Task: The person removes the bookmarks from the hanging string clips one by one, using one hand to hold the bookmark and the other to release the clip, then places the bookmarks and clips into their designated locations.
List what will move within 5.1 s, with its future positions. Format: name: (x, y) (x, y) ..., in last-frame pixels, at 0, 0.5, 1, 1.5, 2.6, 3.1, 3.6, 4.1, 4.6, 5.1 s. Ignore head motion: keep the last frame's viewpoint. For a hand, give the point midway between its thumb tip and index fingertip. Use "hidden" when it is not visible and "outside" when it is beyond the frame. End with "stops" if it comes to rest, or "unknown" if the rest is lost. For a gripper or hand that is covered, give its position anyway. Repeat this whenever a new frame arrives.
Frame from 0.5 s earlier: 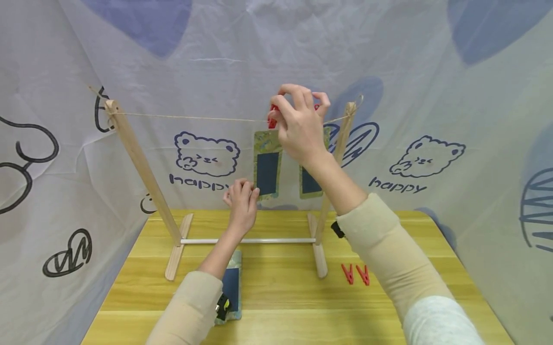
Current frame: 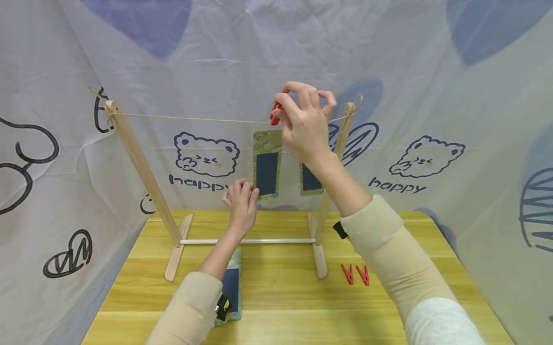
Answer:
blue bookmark in greenish wrapper: (267, 166) (266, 167) (264, 169) (260, 173) (256, 188) (256, 195) (255, 205) (254, 211) (254, 219) (252, 226)
red clothespin: (276, 114) (283, 115) (289, 119) (302, 126) (327, 149) (336, 163) (345, 176) (352, 187) (358, 196) (364, 204)
left hand: (256, 189) (255, 190) (253, 192) (250, 197) (247, 210) (247, 217) (246, 225) (245, 231) (245, 239) (244, 246)
right hand: (272, 107) (277, 110) (284, 118) (297, 126) (322, 148) (331, 162) (338, 175) (344, 184) (348, 194) (353, 201)

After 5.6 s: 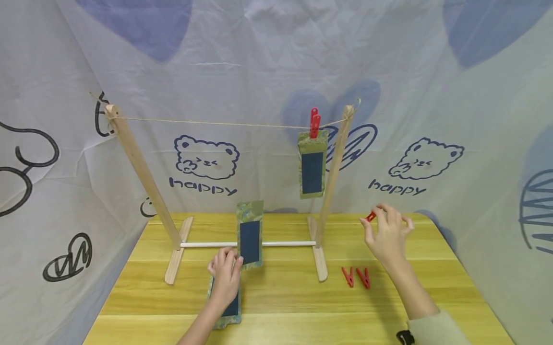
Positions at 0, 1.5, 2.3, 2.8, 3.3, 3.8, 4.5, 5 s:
blue bookmark in greenish wrapper: (250, 235) (244, 256) (240, 266) (238, 272) (237, 277) (237, 281) (238, 285) (236, 288)
red clothespin: (372, 216) (383, 246) (385, 259) (386, 266) (386, 271) (385, 274) (383, 275) hidden
left hand: (241, 255) (237, 274) (233, 283) (231, 288) (231, 292) (229, 297) (229, 299) (230, 301)
right hand: (361, 212) (370, 241) (373, 253) (373, 258) (373, 262) stops

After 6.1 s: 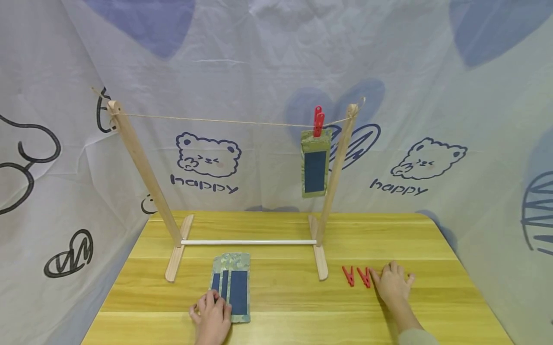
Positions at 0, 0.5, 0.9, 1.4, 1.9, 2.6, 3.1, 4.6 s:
left hand: (230, 300) (229, 300) (229, 300) (229, 300) (229, 298) (231, 292) (233, 279) (249, 231)
right hand: (371, 264) (369, 263) (369, 262) (369, 261) (370, 261) (372, 257) (370, 246) (364, 202)

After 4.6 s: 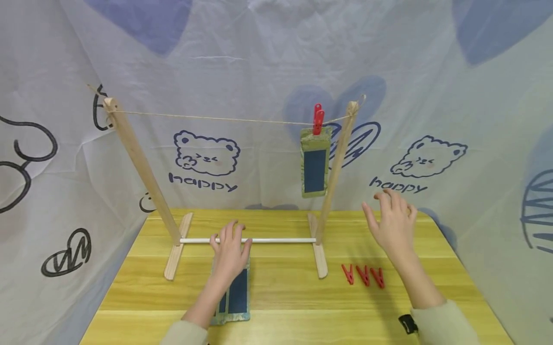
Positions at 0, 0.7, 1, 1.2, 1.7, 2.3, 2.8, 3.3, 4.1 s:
left hand: (248, 230) (258, 213) (265, 209) (269, 206) (281, 200) (288, 198) (296, 195) (299, 193) (302, 190)
right hand: (364, 200) (361, 180) (358, 171) (356, 163) (348, 148) (338, 135) (330, 123) (319, 115) (312, 112)

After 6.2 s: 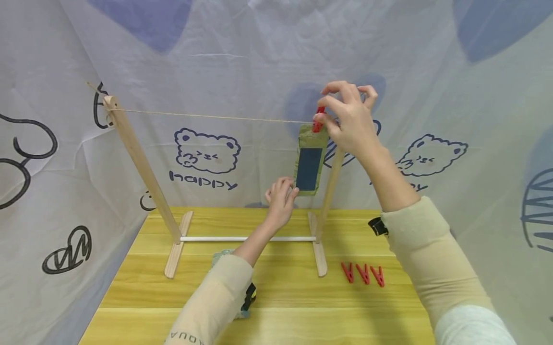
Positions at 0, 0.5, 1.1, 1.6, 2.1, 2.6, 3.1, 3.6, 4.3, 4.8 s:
blue bookmark in greenish wrapper: (309, 162) (307, 161) (306, 162) (302, 163) (300, 167) (297, 170) (294, 174) (290, 180) (286, 188) (282, 195)
red clothespin: (319, 119) (321, 114) (324, 111) (330, 114) (340, 120) (350, 131) (352, 141) (358, 150) (369, 162) (375, 174)
left hand: (294, 188) (293, 188) (292, 188) (290, 190) (288, 194) (286, 197) (283, 201) (280, 207) (277, 215) (273, 222)
right hand: (311, 115) (317, 109) (320, 107) (326, 110) (335, 117) (344, 129) (348, 140) (352, 149) (361, 163) (366, 173)

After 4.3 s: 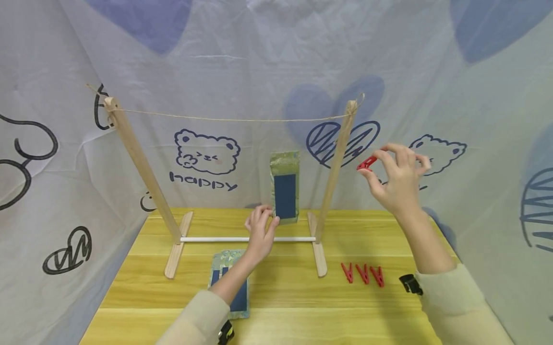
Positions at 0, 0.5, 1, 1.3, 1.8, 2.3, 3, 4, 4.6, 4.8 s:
blue bookmark in greenish wrapper: (285, 189) (281, 195) (276, 203) (272, 208) (268, 214) (269, 223) (264, 236) (257, 254) (254, 264) (253, 267)
red clothespin: (367, 162) (373, 174) (380, 183) (383, 190) (388, 200) (392, 211) (395, 229) (397, 248) (398, 258) (398, 259)
left hand: (277, 215) (272, 222) (269, 230) (267, 234) (263, 240) (262, 249) (257, 261) (251, 277) (247, 286) (246, 288)
right hand: (359, 163) (365, 173) (368, 183) (371, 190) (374, 199) (378, 210) (381, 224) (383, 240) (383, 248) (383, 250)

